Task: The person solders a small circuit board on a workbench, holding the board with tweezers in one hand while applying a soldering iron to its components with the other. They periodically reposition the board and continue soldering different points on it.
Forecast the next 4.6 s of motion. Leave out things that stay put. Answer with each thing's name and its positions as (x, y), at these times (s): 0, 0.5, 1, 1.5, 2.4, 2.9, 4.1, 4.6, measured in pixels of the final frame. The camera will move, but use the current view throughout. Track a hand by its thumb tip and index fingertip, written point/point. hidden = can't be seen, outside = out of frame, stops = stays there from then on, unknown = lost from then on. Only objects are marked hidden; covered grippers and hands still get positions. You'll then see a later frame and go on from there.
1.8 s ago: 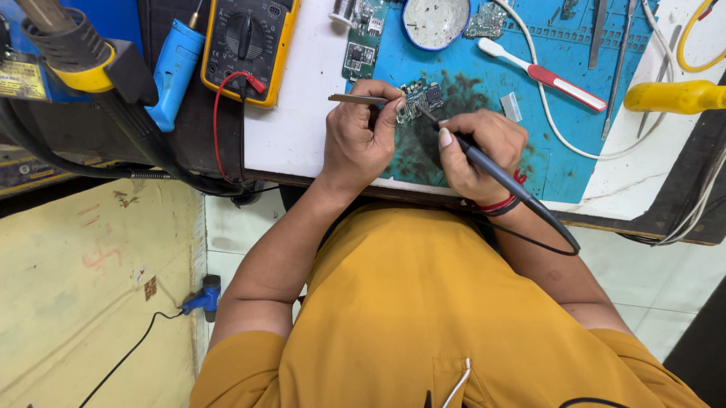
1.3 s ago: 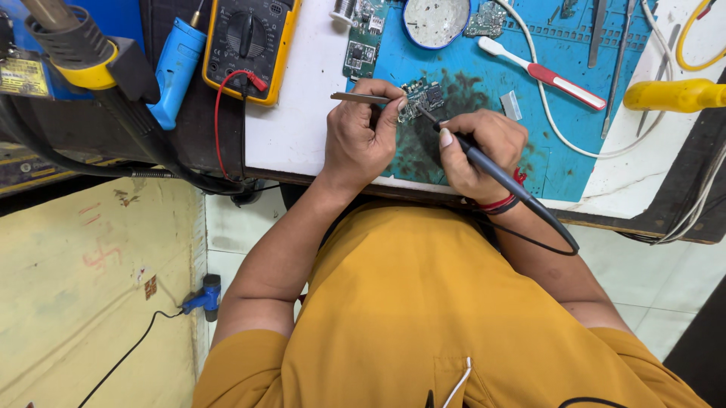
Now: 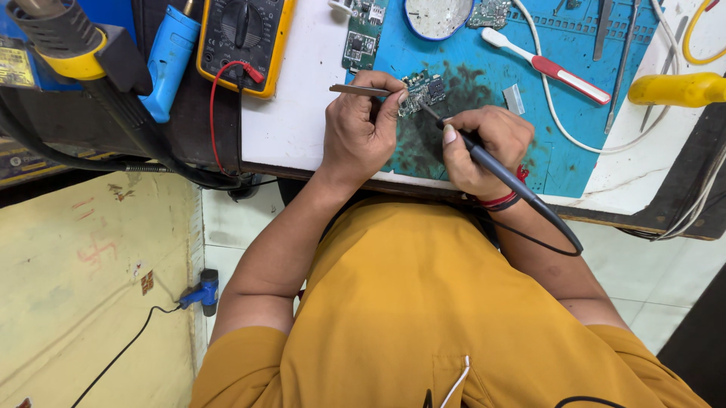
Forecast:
dark blue soldering iron: (499, 170) (499, 170) (498, 169) (498, 171) (490, 151) (505, 166) stops
right hand: (449, 127)/(455, 125) (450, 129)/(456, 129) (450, 128)/(456, 126) (450, 131)/(455, 130) (463, 109)/(478, 105) (451, 125)/(458, 129) stops

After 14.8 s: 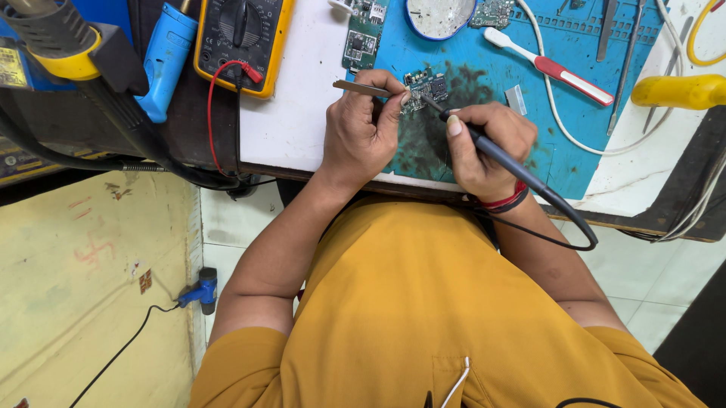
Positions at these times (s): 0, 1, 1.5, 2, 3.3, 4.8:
dark blue soldering iron: (504, 159) (501, 160) (501, 160) (503, 159) (501, 161) (481, 143)
right hand: (453, 116)/(458, 120) (452, 117)/(457, 118) (450, 116)/(456, 118) (452, 116)/(457, 120) (451, 115)/(461, 123) (448, 105)/(468, 89)

